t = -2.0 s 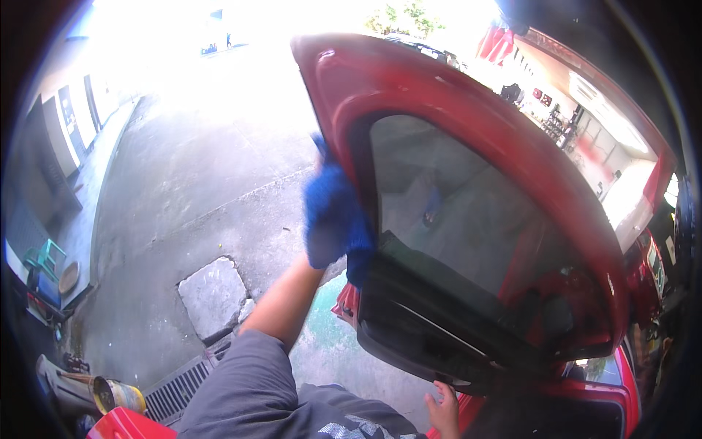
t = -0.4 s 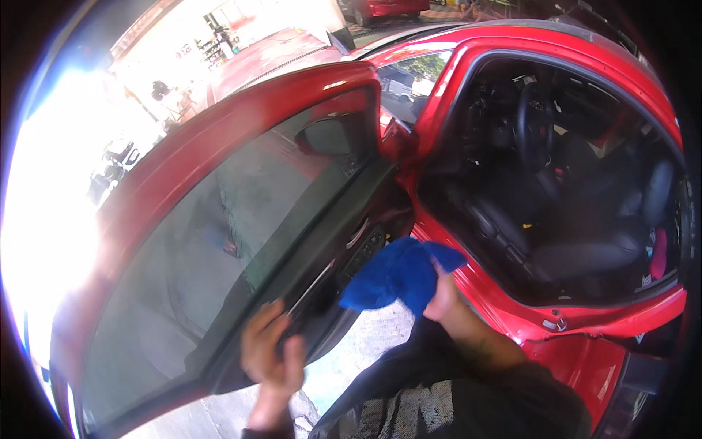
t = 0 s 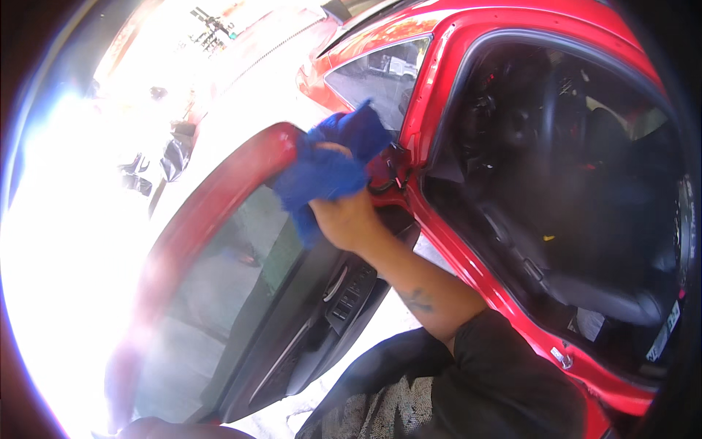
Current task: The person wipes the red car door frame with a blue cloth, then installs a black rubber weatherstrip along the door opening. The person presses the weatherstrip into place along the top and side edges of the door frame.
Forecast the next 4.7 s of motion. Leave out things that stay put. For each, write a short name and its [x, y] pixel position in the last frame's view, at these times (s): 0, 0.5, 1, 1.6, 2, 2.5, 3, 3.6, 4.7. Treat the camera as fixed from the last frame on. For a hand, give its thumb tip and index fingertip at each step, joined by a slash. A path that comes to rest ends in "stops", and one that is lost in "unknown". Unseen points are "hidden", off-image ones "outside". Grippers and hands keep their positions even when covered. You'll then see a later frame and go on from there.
blue cloth: [329, 170] [377, 200] [373, 171] [414, 231] [382, 189] [412, 219] [382, 191] [382, 184] [393, 178]
left hand: [113, 416]/outside [97, 420]/[92, 416] [91, 409]/[89, 403] [94, 404]/[90, 402] [91, 405]/[87, 398] [93, 403]/[84, 395] [89, 405]/[83, 399] [93, 402]/[86, 400] [106, 391]/[95, 401]
right hand: [325, 187]/[321, 165] [367, 192]/[371, 178] [377, 173]/[381, 157] [430, 205]/[424, 202] [395, 191]/[397, 182] [420, 197]/[414, 193] [364, 212]/[366, 212] [364, 198]/[371, 194] [379, 184]/[382, 177]

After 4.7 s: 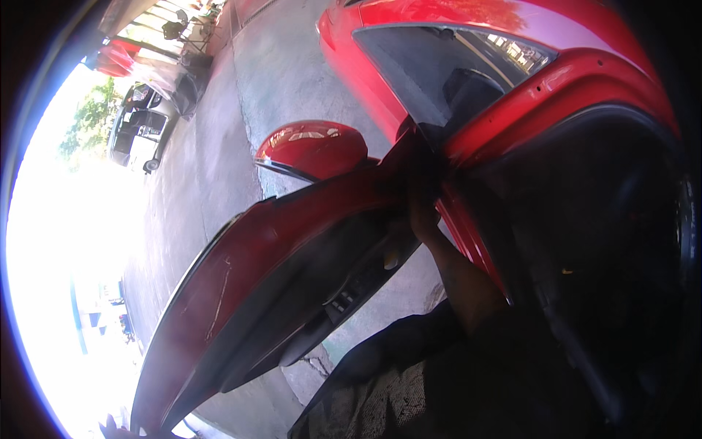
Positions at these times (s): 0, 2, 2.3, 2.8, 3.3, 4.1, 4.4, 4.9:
blue cloth: [421, 170] [410, 237] [442, 287] [441, 325] [515, 276] stops
left hand: [127, 427]/[116, 425] [139, 428]/[124, 432] [335, 365]/[337, 354] [455, 328]/[459, 324] [461, 276]/[457, 269] [405, 380]/[418, 374] [413, 408]/[422, 404] [412, 388]/[418, 384]
right hand: [403, 181]/[409, 167] [423, 238]/[418, 233] [435, 304]/[450, 297] [433, 385]/[449, 377] [400, 419]/[407, 417] [300, 399]/[299, 396] [313, 391]/[314, 388] [312, 418]/[312, 417]

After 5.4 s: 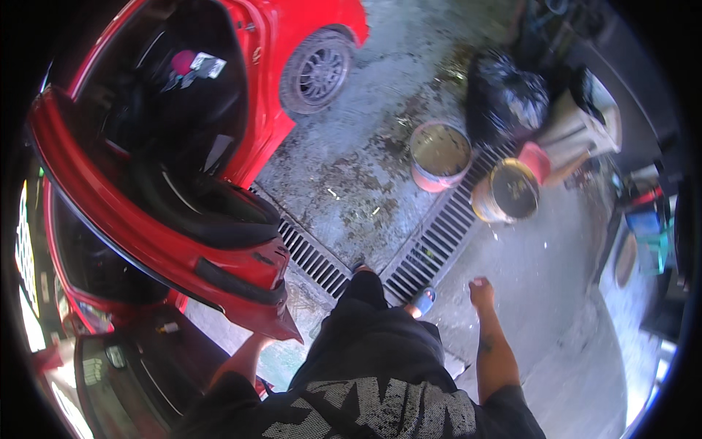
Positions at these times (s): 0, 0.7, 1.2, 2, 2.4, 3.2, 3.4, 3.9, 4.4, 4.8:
black rubber weatherstrip: hidden [217, 154] [217, 154] [217, 154] [197, 180] [172, 127] [167, 128] [177, 111] [165, 78] [167, 62]
left hand: [281, 318]/[277, 314] [338, 312]/[336, 312] [325, 245]/[324, 247] [226, 169]/[228, 173] [208, 178]/[205, 190] [173, 125]/[170, 127] [173, 130]/[172, 133] [154, 122]/[156, 125] [134, 97]/[140, 99] [141, 80]/[143, 80]
right hand: [467, 281]/[473, 278] [390, 179]/[393, 171] [336, 141]/[339, 139] [222, 100]/[223, 93] [220, 104]/[222, 96] [221, 109]/[220, 99] [226, 109]/[228, 108] [221, 89]/[218, 90] [202, 61]/[200, 64] [199, 35]/[198, 42]

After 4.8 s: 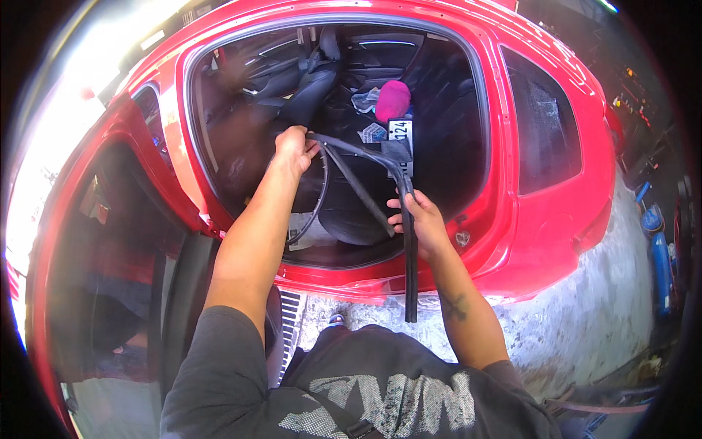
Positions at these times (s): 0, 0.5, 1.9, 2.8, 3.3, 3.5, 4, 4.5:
black rubber weatherstrip: [349, 149] [356, 120] [378, 201] [394, 103] [440, 65] [461, 36] [452, 28] [421, 40]
left hand: [304, 125]/[307, 126] [325, 97]/[319, 87] [356, 232]/[347, 227] [364, 127]/[366, 111] [436, 67]/[435, 61] [441, 38]/[442, 19] [433, 24]/[441, 12] [380, 38]/[392, 20]
right hand: [407, 193]/[397, 194] [417, 192]/[404, 190] [493, 165]/[485, 166] [504, 123]/[497, 113] [483, 105]/[490, 102] [495, 106]/[519, 90] [493, 135]/[508, 116] [484, 189]/[492, 188]

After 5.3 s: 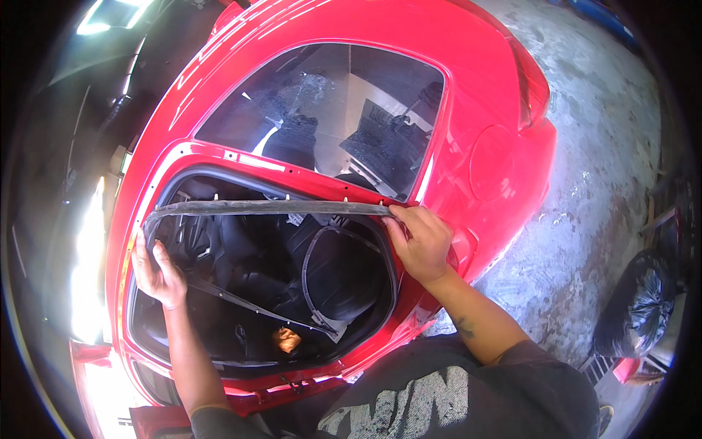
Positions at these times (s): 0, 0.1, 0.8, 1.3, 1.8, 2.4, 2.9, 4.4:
black rubber weatherstrip: [165, 212] [165, 210] [167, 176] [176, 173] [176, 256] [181, 269] [168, 174] [183, 165]
left hand: [152, 244]/[138, 230] [152, 244]/[138, 229] [148, 232]/[134, 210] [155, 222]/[144, 203] [169, 272]/[161, 253] [171, 291]/[154, 270] [158, 220]/[149, 211] [175, 197]/[168, 196]
right hand: [387, 221]/[393, 211] [387, 220]/[393, 209] [388, 206]/[403, 210] [391, 202]/[410, 204] [360, 214]/[366, 192] [357, 212]/[361, 200] [357, 196]/[378, 180] [311, 166]/[329, 153]

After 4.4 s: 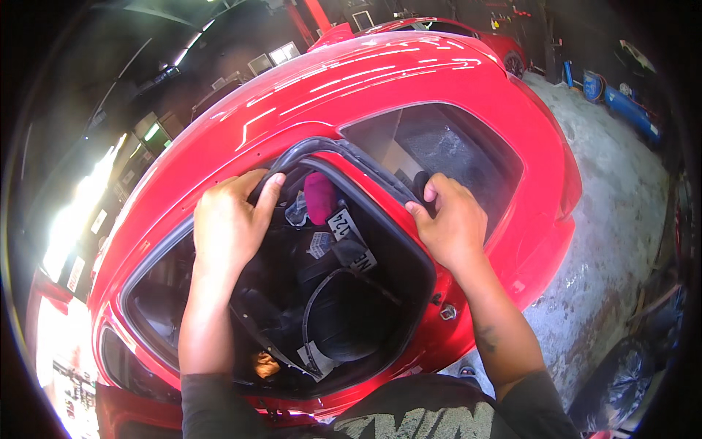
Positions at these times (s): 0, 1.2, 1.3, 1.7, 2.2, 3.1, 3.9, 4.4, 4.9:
black rubber weatherstrip: [298, 151] [300, 136] [300, 145] [283, 344] [289, 332] [316, 129] [309, 131] [290, 139] [239, 171]
left hand: [280, 178]/[265, 174] [287, 160]/[260, 161] [287, 167]/[262, 167] [322, 152]/[319, 141] [286, 135]/[283, 122] [290, 140]/[275, 133] [290, 160]/[279, 142] [278, 171]/[267, 144] [219, 195]/[207, 182]
right hand: [412, 206]/[435, 201] [370, 163]/[379, 141] [374, 170]/[381, 143] [404, 137]/[404, 130] [400, 144]/[401, 133] [363, 134]/[353, 120] [342, 125]/[354, 114] [311, 137]/[329, 120] [314, 133]/[332, 120]

